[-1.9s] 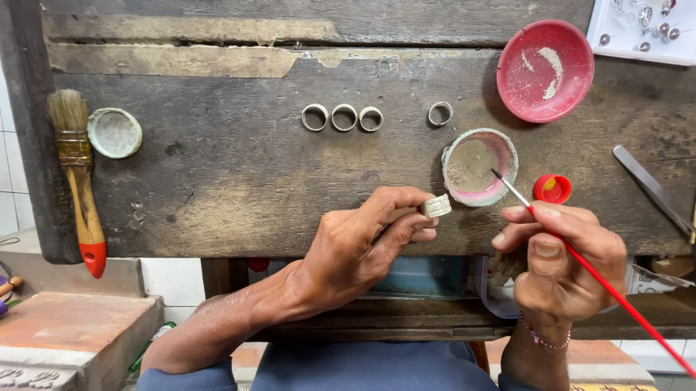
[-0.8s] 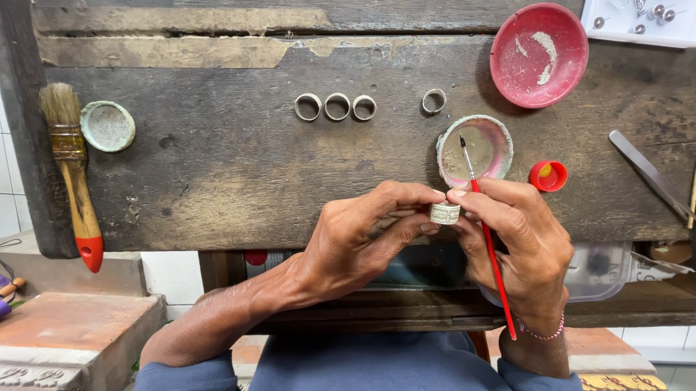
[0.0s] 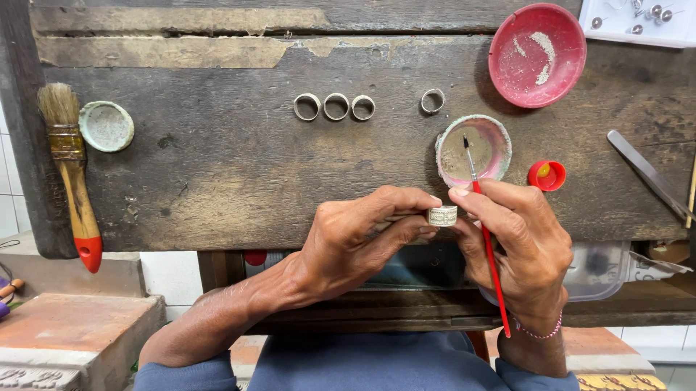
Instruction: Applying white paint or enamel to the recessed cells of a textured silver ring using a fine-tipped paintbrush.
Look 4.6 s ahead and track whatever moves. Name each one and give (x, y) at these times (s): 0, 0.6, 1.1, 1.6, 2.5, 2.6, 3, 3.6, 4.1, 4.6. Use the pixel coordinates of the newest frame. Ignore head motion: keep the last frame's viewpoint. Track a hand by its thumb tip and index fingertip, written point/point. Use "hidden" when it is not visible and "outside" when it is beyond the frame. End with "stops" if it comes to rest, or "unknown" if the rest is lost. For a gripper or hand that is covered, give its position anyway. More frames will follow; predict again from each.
textured silver ring: (442, 216) (431, 198) (427, 191) (428, 191) (429, 197) stops
fine red paintbrush: (487, 237) (590, 253) (569, 218) (563, 218) (567, 268) (566, 274) stops
left hand: (425, 228)/(432, 204) (418, 210)/(420, 192) (413, 205)/(419, 186) (413, 206)/(420, 185) (416, 209)/(419, 191) stops
right hand: (458, 217)/(462, 195) (533, 209)/(530, 187) (521, 195)/(527, 187) (514, 191)/(518, 186) (516, 239)/(519, 232) (511, 240)/(513, 235) (508, 243)/(509, 237) stops

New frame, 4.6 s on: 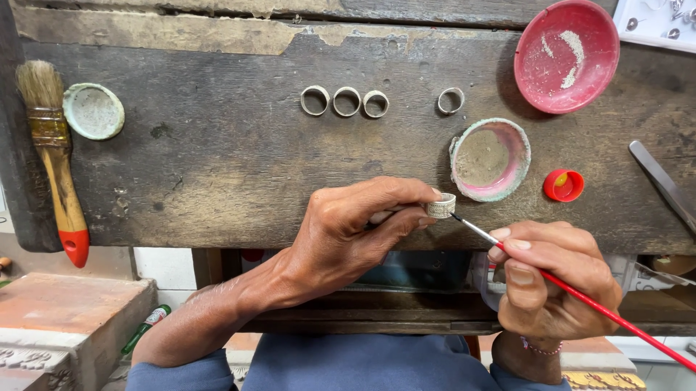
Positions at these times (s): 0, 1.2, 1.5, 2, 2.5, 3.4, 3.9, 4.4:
textured silver ring: (442, 205) (441, 204) (439, 202) (438, 201) (437, 201) (433, 191) stops
fine red paintbrush: (579, 295) (579, 295) (578, 293) (575, 290) (575, 290) (584, 253) (582, 254) (568, 289)
right hand: (522, 257)/(518, 249) (524, 258)/(521, 249) (521, 255)/(521, 246) (518, 252)/(514, 244) (516, 252)/(513, 242) (525, 206)/(524, 200) (525, 209)/(528, 204) (513, 239)/(512, 244)

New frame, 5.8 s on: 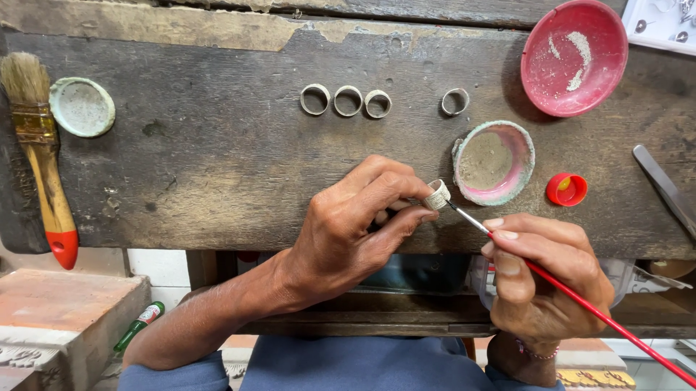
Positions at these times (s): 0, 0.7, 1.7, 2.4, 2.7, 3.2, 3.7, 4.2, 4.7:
fine red paintbrush: (570, 294) (574, 293) (600, 252) (593, 249) (598, 252) (603, 271) (600, 284) (607, 299) (604, 286)
left hand: (429, 209)/(427, 198) (432, 210)/(427, 198) (436, 214)/(428, 201) (435, 216)/(425, 202) (437, 218)/(423, 206) (440, 223)/(423, 212) (445, 231)/(422, 222) (440, 226)/(428, 213) (440, 227)/(429, 214)
right hand: (509, 237)/(507, 242) (513, 244)/(513, 243) (536, 211)/(532, 203) (531, 210)/(527, 202) (543, 219)/(540, 211) (537, 225)/(532, 216) (535, 233)/(538, 222) (530, 237)/(526, 225) (526, 221)/(522, 212)

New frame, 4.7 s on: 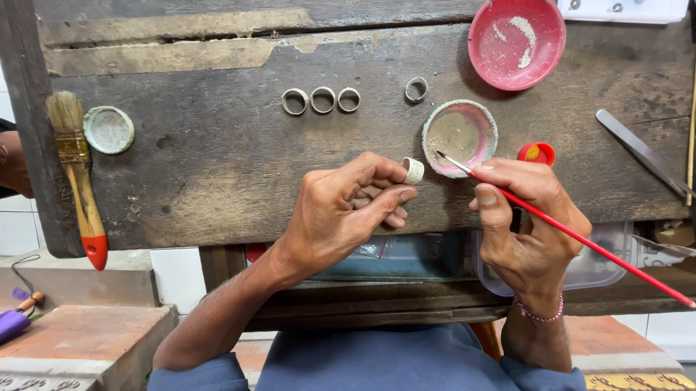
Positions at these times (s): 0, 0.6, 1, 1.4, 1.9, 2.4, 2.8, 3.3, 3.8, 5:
fine red paintbrush: (567, 230) (560, 225) (558, 237) (544, 253) (537, 252) (536, 252) (535, 251) (536, 248) (569, 221) (538, 241)
right hand: (490, 182)/(486, 174) (489, 181)/(487, 175) (494, 198)/(495, 193) (480, 215)/(480, 208) (472, 217)/(473, 207) (471, 215)/(472, 205) (471, 215)/(472, 206) (478, 210)/(476, 205) (507, 182)/(510, 177) (483, 209)/(485, 203)

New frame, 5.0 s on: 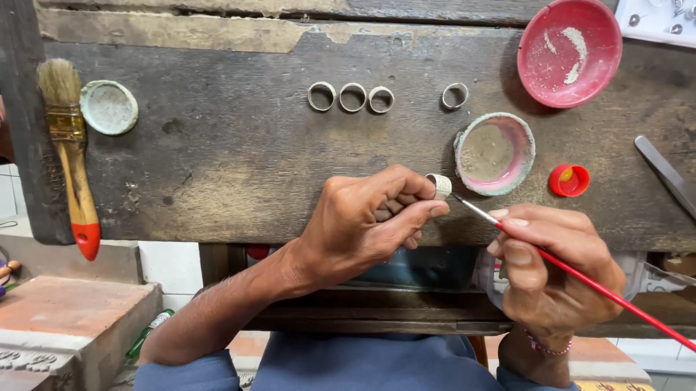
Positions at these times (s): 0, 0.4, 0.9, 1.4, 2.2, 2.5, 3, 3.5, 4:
fine red paintbrush: (576, 275) (572, 274) (571, 272) (572, 274) (596, 253) (591, 250) (588, 267) (575, 276) (575, 276)
right hand: (518, 234)/(519, 227) (512, 230)/(510, 228) (514, 231)/(512, 227) (514, 228)/(511, 226) (529, 202)/(524, 196) (526, 199)/(519, 195) (533, 226)/(534, 219) (515, 230)/(512, 229) (516, 227)/(512, 226)

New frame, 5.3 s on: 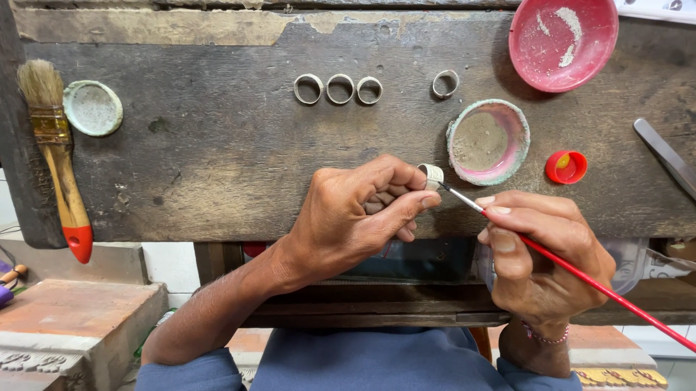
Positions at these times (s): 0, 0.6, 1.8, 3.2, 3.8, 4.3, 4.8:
textured silver ring: (432, 176) (432, 176) (429, 171) (431, 196) (440, 205) (453, 205) (444, 196)
fine red paintbrush: (569, 268) (571, 267) (587, 260) (496, 252) (489, 255) (497, 253) (505, 254)
left hand: (436, 202)/(421, 197) (436, 203)/(422, 198) (430, 197)/(417, 193) (425, 196)/(440, 194) (424, 204)/(444, 203) (433, 235)/(443, 207) (431, 226)/(429, 211)
right hand: (507, 220)/(502, 218) (511, 219)/(505, 219) (530, 218)/(528, 214) (448, 224)/(455, 210) (448, 222)/(456, 218) (459, 217)/(469, 218) (466, 217)/(471, 207)

